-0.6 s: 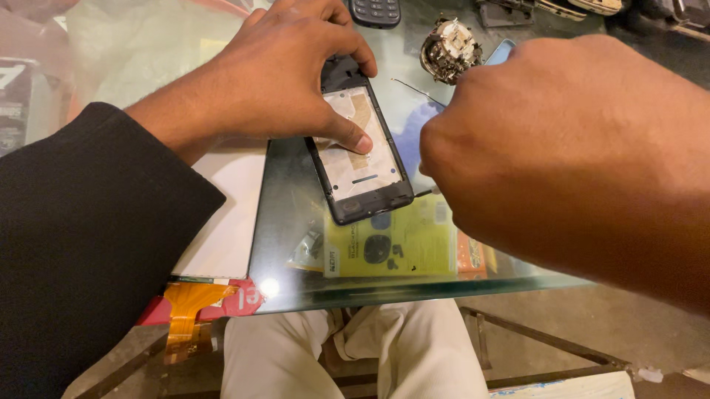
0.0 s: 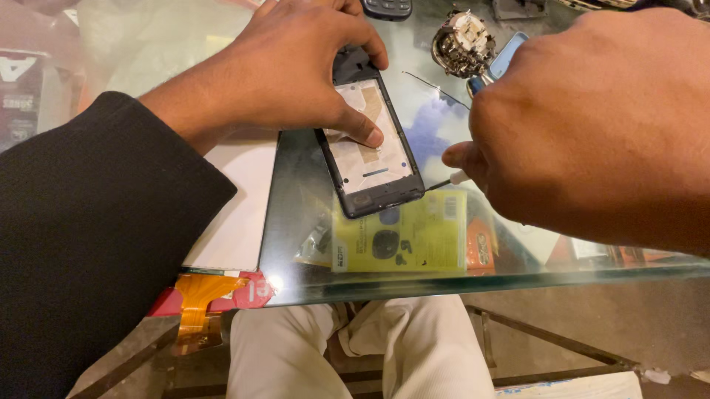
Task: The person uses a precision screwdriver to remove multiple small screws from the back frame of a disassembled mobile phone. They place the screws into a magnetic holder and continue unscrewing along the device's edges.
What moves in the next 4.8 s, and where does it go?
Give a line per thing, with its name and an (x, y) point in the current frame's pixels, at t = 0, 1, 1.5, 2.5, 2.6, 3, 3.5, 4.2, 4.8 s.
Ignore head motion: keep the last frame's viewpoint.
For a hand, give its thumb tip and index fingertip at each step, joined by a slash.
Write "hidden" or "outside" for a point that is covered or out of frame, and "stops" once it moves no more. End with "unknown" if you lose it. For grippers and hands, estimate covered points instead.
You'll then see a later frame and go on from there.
white precision screwdriver: (461, 176) (513, 171) (525, 179) (510, 217) (511, 218) (516, 214) (528, 202) (583, 201) (513, 132)
left hand: (369, 145)/(373, 66) (365, 144)/(369, 64) (377, 143)/(393, 77) (397, 205)/(398, 191) (396, 205)/(398, 190) (395, 204)/(398, 189) (383, 220)/(412, 168) (348, 207)/(412, 178) (356, 202)/(416, 168)
right hand: (467, 165)/(556, 173) (494, 193)/(499, 179) (512, 191)/(516, 166) (516, 225)/(544, 230) (516, 223)/(546, 229) (523, 217)/(555, 225) (535, 217)/(566, 220) (593, 200)/(592, 191) (494, 152)/(593, 79)

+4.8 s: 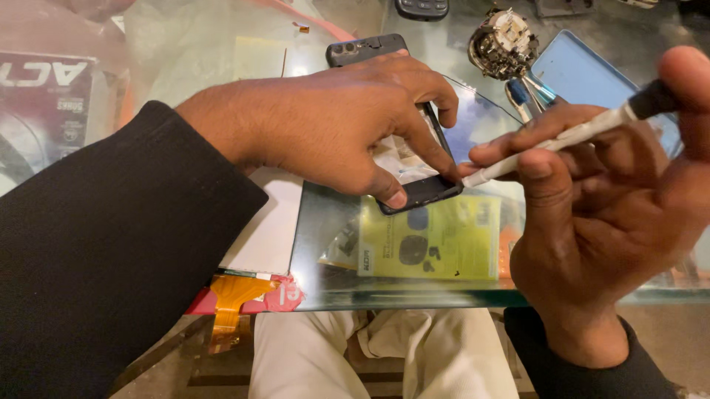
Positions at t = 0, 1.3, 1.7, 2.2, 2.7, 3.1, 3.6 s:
white precision screwdriver: (560, 141) (536, 153) (547, 147) (617, 103) outside outside (656, 62)
tiny phone screw: hidden hidden hidden (471, 137) (521, 20) (508, 30) hidden
right hand: (539, 162)/(657, 84) (494, 175)/(652, 109) (485, 180)/(647, 121) (582, 112)/(607, 108) outside outside (648, 64)/(642, 63)

